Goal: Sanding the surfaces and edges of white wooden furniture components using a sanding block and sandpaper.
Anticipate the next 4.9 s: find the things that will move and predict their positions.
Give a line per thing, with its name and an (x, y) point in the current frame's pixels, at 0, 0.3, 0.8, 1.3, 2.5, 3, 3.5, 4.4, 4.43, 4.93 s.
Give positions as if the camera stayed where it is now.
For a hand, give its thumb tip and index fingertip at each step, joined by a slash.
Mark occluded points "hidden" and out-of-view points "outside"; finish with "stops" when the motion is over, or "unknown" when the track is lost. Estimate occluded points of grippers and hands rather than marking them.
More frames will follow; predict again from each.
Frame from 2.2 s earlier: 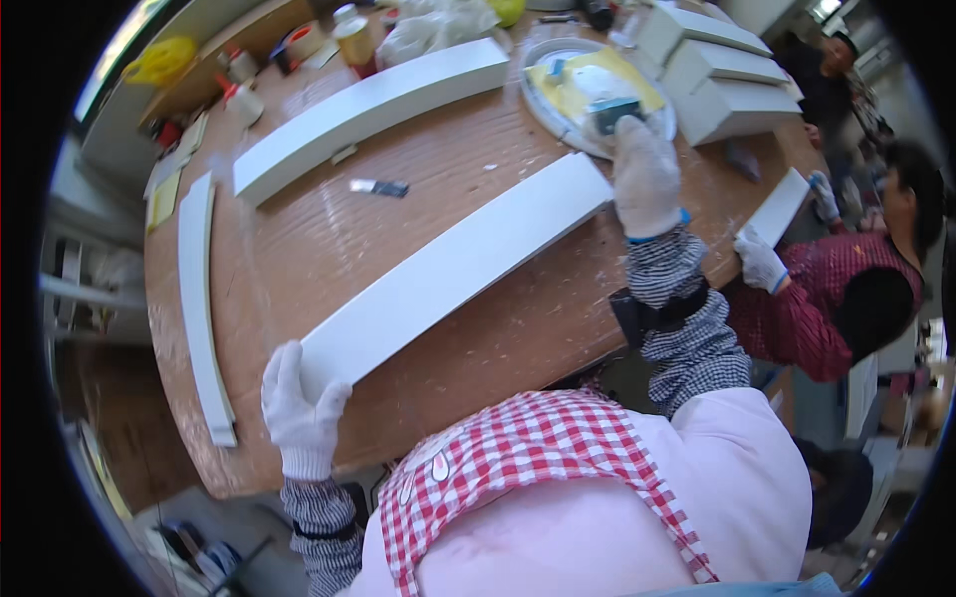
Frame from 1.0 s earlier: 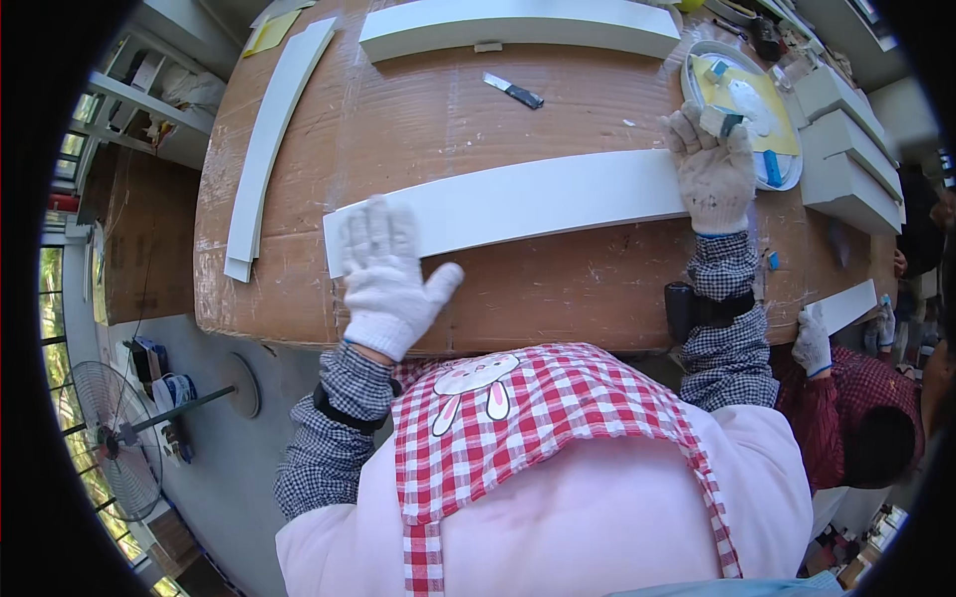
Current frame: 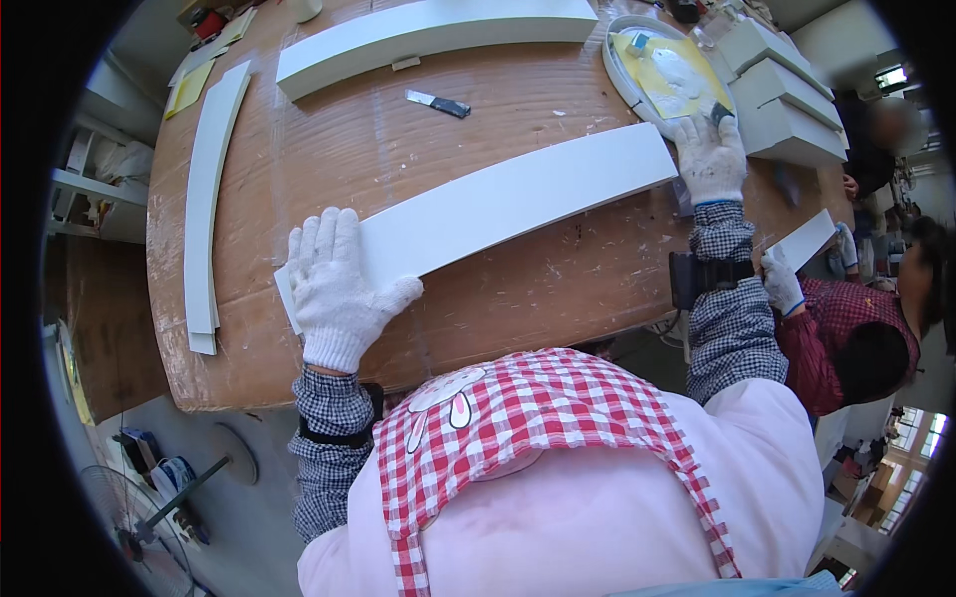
small blue block: (720, 115) (490, 170) (746, 137) (677, 93) stops
purple-grey sandpaper piece: (683, 197) (683, 197) (683, 197) (683, 197) (659, 137) (669, 172) (648, 185) (567, 173) (530, 202) (532, 213)
left hand: (403, 286)/(343, 212) (402, 292)/(344, 219) (399, 291)/(348, 216) (426, 279)/(385, 200) (484, 256)/(473, 180) (483, 252)/(474, 178) (485, 255)/(474, 178) (452, 266)/(422, 177) (453, 267)/(423, 179) (451, 263)/(425, 185)
right hand: (712, 116)/(687, 103) (534, 144)/(498, 149) (744, 135)/(734, 130) (675, 127)/(698, 104) (638, 162)/(654, 129) (645, 198)/(660, 161) (642, 209)/(656, 170) (569, 199)/(572, 155) (532, 229)/(530, 184) (536, 247)/(522, 199)

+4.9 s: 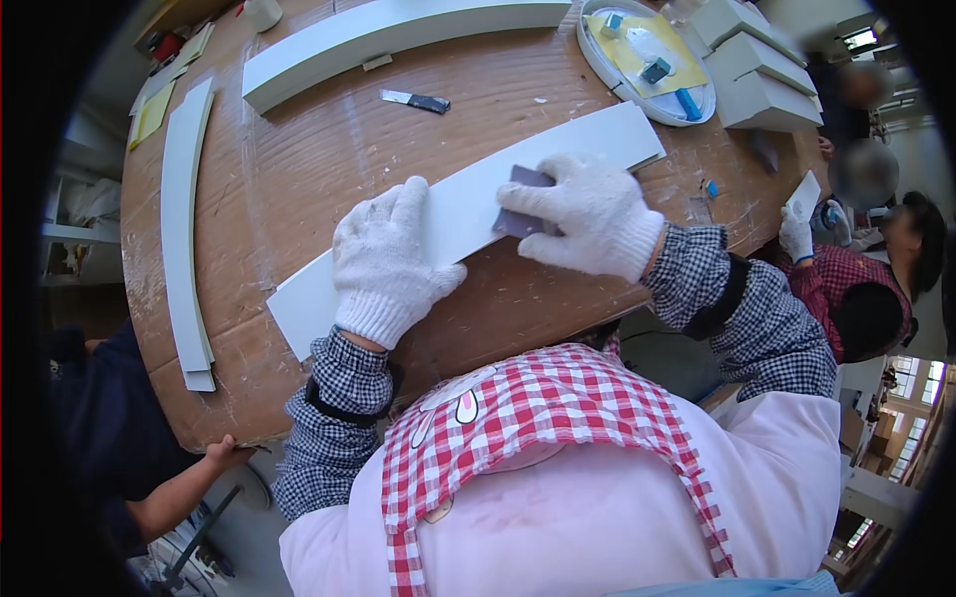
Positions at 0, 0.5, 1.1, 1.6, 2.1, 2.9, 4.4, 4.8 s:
small blue block: (656, 70) (656, 70) (656, 70) (656, 70) (656, 70) (667, 64) (695, 143) (540, 135)
purple-grey sandpaper piece: (526, 203) (575, 114) (681, 121) (670, 113) (657, 143) (691, 159) stops
long white wooden board: (468, 209) (468, 209) (484, 194) (476, 194) stops
left hand: (448, 264)/(413, 185) (453, 263)/(399, 165) (441, 268)/(402, 182) (441, 268)/(400, 185) (476, 249)/(447, 167) (474, 257)/(448, 179) (476, 255)/(452, 179) (469, 267)/(437, 200)
right hand: (535, 238)/(516, 191) (566, 124)/(573, 94) (663, 126)/(680, 105) (651, 121)/(665, 94) (641, 162)/(655, 131) (656, 76)/(665, 61) (691, 156)/(680, 131) (571, 129)/(538, 105)

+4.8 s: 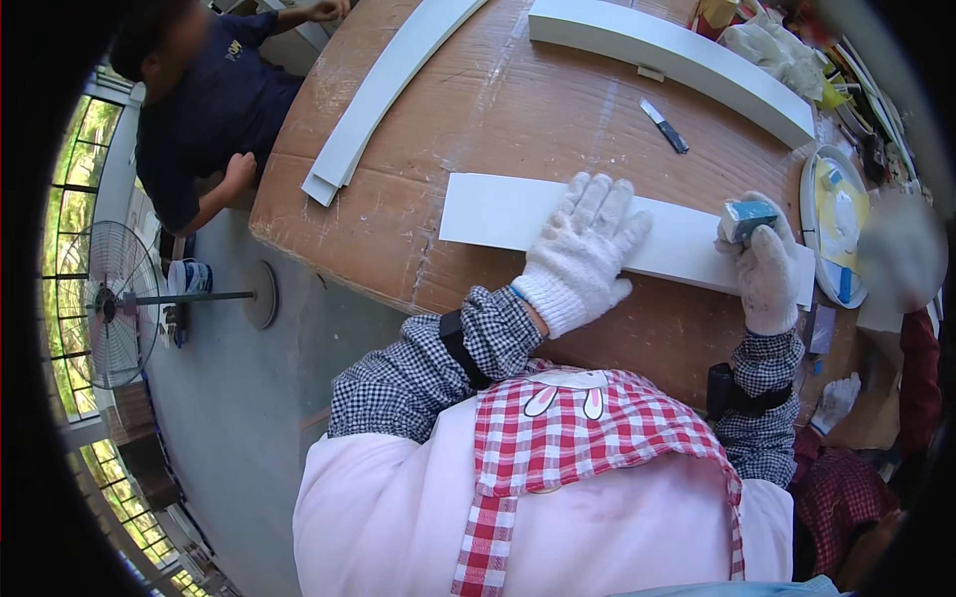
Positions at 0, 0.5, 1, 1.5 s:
left hand: (620, 278)/(637, 209) (458, 264)/(420, 196) (444, 261)/(387, 204) (549, 258)/(568, 174)

